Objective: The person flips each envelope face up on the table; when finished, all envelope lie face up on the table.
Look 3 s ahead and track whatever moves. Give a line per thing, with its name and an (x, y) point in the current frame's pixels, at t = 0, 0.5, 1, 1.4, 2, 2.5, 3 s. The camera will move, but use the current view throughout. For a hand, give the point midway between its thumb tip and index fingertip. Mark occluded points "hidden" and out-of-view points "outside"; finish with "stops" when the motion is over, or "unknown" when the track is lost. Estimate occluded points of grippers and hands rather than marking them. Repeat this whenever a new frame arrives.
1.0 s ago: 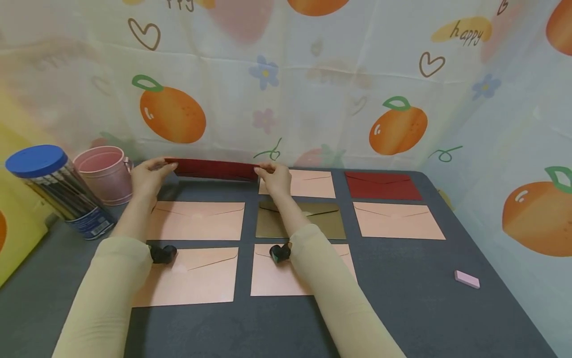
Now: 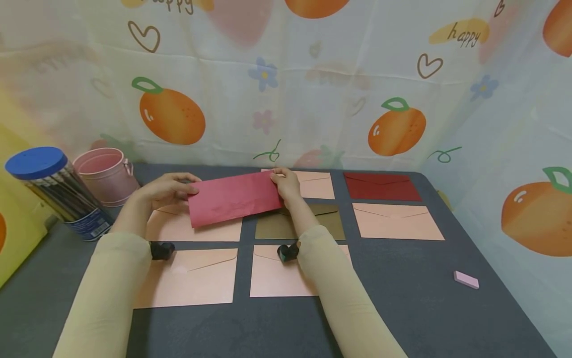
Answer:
red envelope: (234, 199) (232, 219) (232, 186) (222, 181) (220, 172) (210, 176) (207, 180)
left hand: (197, 188) (220, 204) (211, 183) (205, 186) (185, 168) (174, 179) (174, 192)
right hand: (266, 173) (254, 175) (249, 182) (248, 194) (259, 177) (245, 183) (238, 186)

